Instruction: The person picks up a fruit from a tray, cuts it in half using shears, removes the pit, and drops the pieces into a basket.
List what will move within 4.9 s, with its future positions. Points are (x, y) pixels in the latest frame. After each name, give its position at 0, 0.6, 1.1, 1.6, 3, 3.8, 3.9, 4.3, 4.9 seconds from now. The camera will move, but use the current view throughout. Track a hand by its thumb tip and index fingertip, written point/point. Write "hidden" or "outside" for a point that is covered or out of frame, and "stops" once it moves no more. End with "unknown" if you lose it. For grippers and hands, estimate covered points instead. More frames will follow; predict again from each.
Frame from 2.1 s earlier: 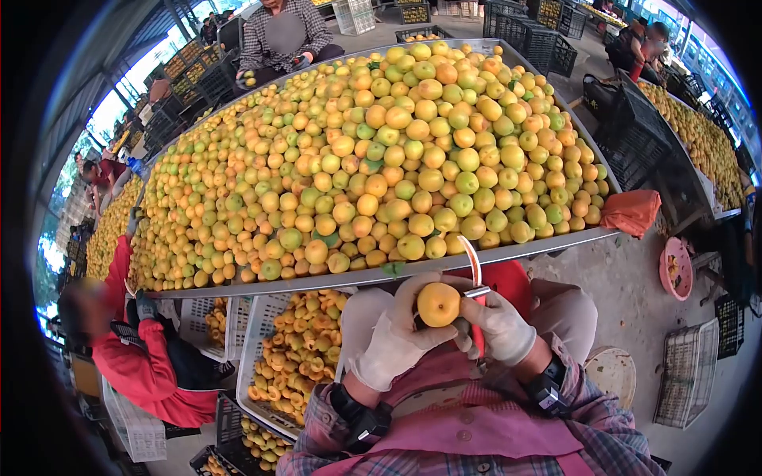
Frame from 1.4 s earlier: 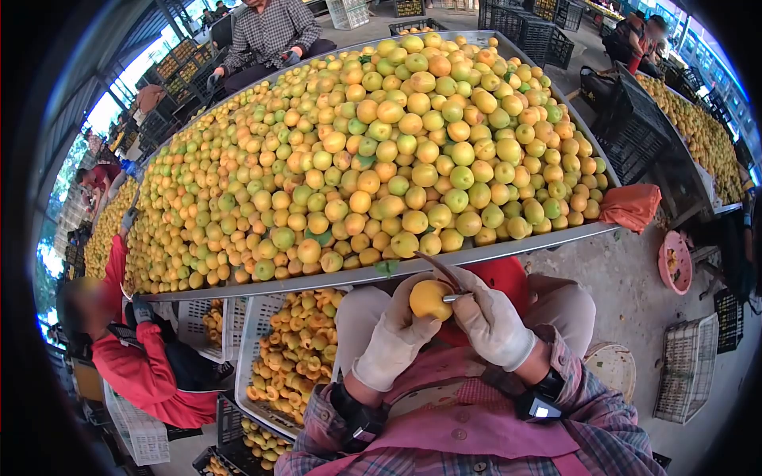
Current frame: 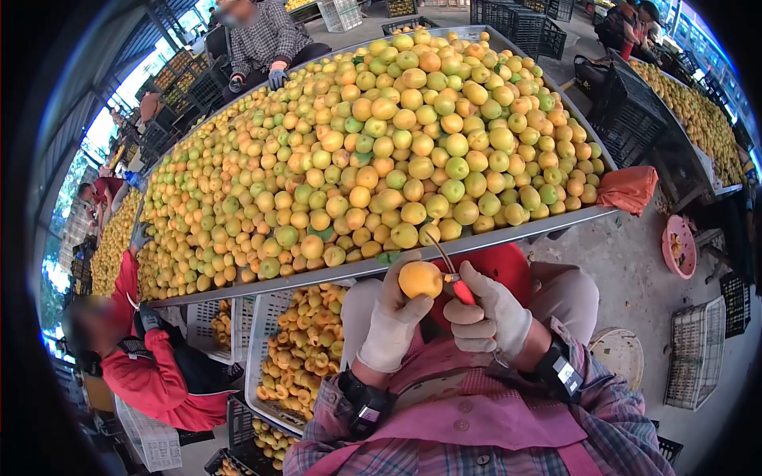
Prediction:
red-handled curved pitting knife: (458, 287) (471, 290) (481, 291) (484, 293) (501, 291) (495, 291) (495, 293) (492, 298) (485, 325)
orange-yellow apricot: (420, 281) (433, 274) (451, 274) (459, 278) (474, 270) (470, 273) (469, 275) (466, 285) (463, 309)
left hand: (431, 298)/(416, 256) (438, 286)/(436, 259) (452, 288)/(455, 259) (473, 299)/(462, 262) (497, 292)/(463, 243) (497, 295)/(462, 249) (495, 296)/(459, 251) (491, 301)/(459, 267) (476, 321)/(461, 292)
right hand: (472, 258)/(487, 314) (460, 301)/(465, 289) (471, 301)/(476, 287) (474, 303)/(481, 286) (481, 298)/(486, 280) (476, 302)/(482, 282) (475, 303)/(482, 283) (464, 316)/(462, 258) (461, 350)/(450, 295)

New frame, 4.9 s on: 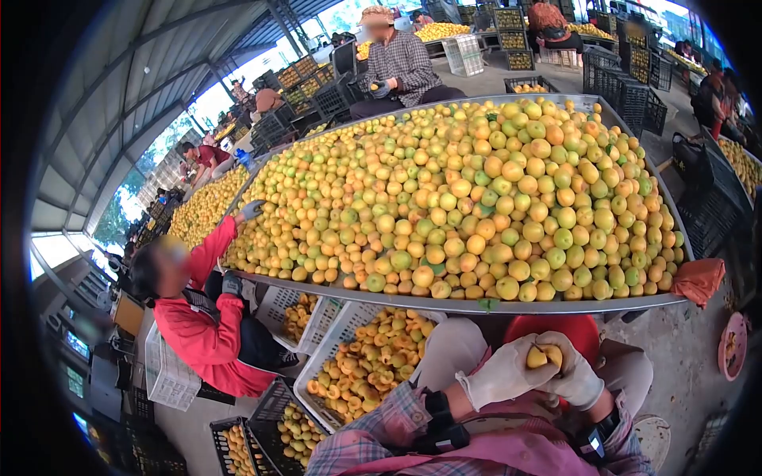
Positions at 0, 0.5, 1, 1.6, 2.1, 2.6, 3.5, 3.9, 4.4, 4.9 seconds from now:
red-handled curved pitting knife: (557, 374) (557, 371) (546, 368) (564, 378) (564, 372) (591, 353) (605, 347) (579, 346) (610, 314) (604, 315)
orange-yellow apricot: (544, 357) (542, 356) (534, 352) (396, 338) (388, 346) (417, 321) (533, 347) (529, 349) (538, 354) (544, 354)
left hand: (553, 369)/(546, 344) (534, 369)/(533, 349) (535, 359)/(539, 354) (399, 336)/(394, 337) (391, 340)/(385, 342) (422, 323)/(417, 311) (553, 365)/(549, 341) (543, 369)/(537, 341) (556, 374)/(555, 355) (559, 371)/(554, 356)
right hand: (532, 391)/(538, 343) (535, 383)/(539, 343) (532, 379)/(533, 334) (565, 359)/(551, 346) (566, 363)/(543, 369) (589, 340)/(579, 364) (563, 349)/(563, 345) (544, 347)/(543, 344) (596, 304)/(589, 336) (617, 292)/(596, 324)

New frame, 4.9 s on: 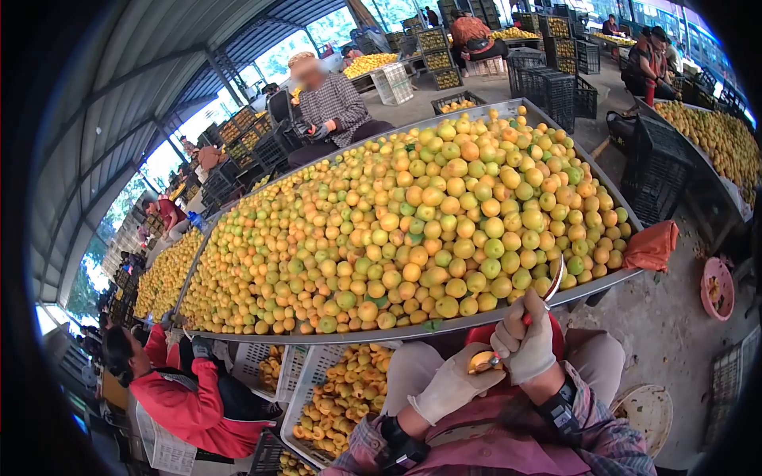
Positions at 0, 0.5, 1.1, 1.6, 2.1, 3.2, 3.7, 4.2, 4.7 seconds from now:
red-handled curved pitting knife: (530, 315) (518, 325) (447, 359) (459, 366) (481, 378) (537, 328) hidden hidden hidden
orange-yellow apricot: (482, 362) (478, 362) hidden hidden (466, 356) (434, 345) (363, 362) hidden hidden
left hand: (501, 375)/(494, 362) (496, 371)/(491, 363) (416, 357)/(420, 350) (442, 359)/(432, 347) (470, 359)/(466, 349) (429, 335)/(429, 334) (351, 356)/(354, 359) (376, 353)/(388, 354) (395, 353)/(409, 352)
right hand: (538, 291)/(524, 325) (527, 292)/(517, 314) (436, 347)/(433, 362) (453, 350)/(444, 359) (469, 364)/(462, 365) (523, 331)/(521, 319) outside/(398, 419) outside/(309, 421) (412, 463)/(345, 391)

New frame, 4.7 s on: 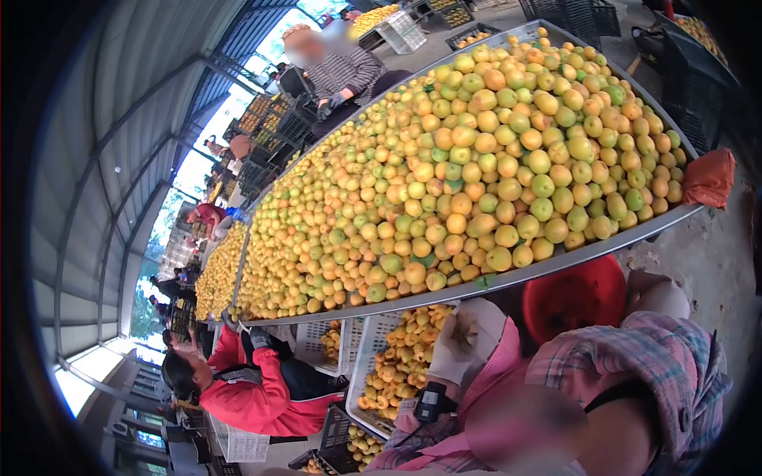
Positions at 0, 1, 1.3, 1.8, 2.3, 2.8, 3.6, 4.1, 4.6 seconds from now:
red-handled curved pitting knife: hidden (601, 205) (636, 179) (643, 136) (620, 111) (579, 230) (530, 314) stops
pale yellow apricot: hidden hidden hidden hidden (613, 86) (549, 235) (499, 316) stops
left hand: (447, 318)/(462, 314) (452, 313)/(468, 311) (457, 309)/(472, 310) (452, 308)/(468, 306) (454, 301)/(468, 301) (497, 278)/(522, 257) (502, 340)/(503, 293) (502, 334)/(503, 291) (512, 330)/(506, 294)
right hand: outside/(328, 439) (588, 208)/(577, 201) (622, 178)/(618, 172) (629, 136)/(633, 131) (606, 116)/(618, 95) (556, 264)/(556, 191) (525, 322)/(513, 292) (517, 324)/(517, 283) (518, 318)/(518, 279)

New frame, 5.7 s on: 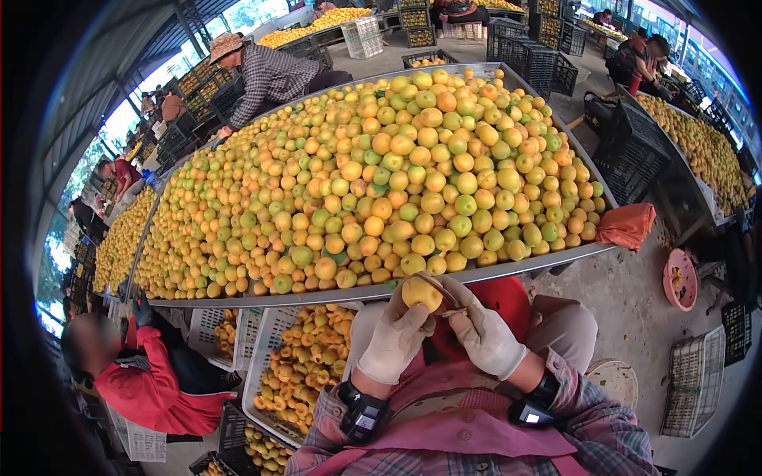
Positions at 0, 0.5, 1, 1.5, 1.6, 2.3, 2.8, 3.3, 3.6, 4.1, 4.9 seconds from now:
red-handled curved pitting knife: (458, 311) (462, 316) (465, 311) (463, 316) (462, 314) (462, 319) (472, 321) (471, 320) (474, 320) (476, 321) (475, 334)
pale yellow apricot: (421, 294) (432, 305) (432, 294) (433, 301) (432, 300) (435, 300) (444, 303) (440, 299) (444, 302) (444, 303) (450, 313)
left hand: (418, 307)/(424, 280) (445, 320)/(437, 290) (447, 312)/(433, 284) (447, 316)/(431, 280) (447, 315)/(430, 279) (445, 309)/(444, 289) (466, 320)/(444, 287) (464, 315)/(442, 288) (463, 318)/(432, 283) (462, 322)/(434, 283) (475, 326)/(449, 298)
right hand: (452, 319)/(452, 277) (453, 326)/(455, 284) (453, 322)/(455, 275) (446, 326)/(451, 278) (446, 325)/(451, 279) (447, 326)/(458, 275) (455, 328)/(464, 280) (452, 327)/(461, 280) (454, 328)/(462, 280) (455, 329)/(462, 288) (447, 347)/(447, 286)

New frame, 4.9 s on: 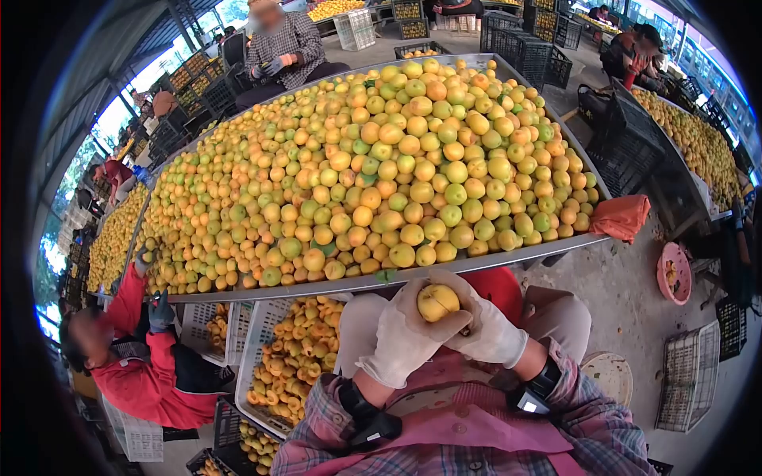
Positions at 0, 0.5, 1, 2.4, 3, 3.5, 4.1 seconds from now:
red-handled curved pitting knife: (464, 326) (469, 342) (464, 329) (536, 281) (505, 301) (514, 266) (542, 269)
pale yellow apricot: (438, 303) (445, 329) (430, 315) (434, 313) (443, 322) (459, 334) (472, 325)
left hand: (464, 317)/(437, 288) (463, 341)/(443, 313) (434, 329)/(434, 311) (453, 329)/(444, 300) (470, 335)/(455, 315) (480, 350)/(469, 324) (483, 326)/(481, 313)
right hand: (436, 339)/(435, 276) (445, 360)/(431, 306) (445, 346)/(430, 291) (500, 264)/(504, 278) (456, 300)/(456, 303) (511, 249)/(506, 294) (543, 242)/(534, 277)

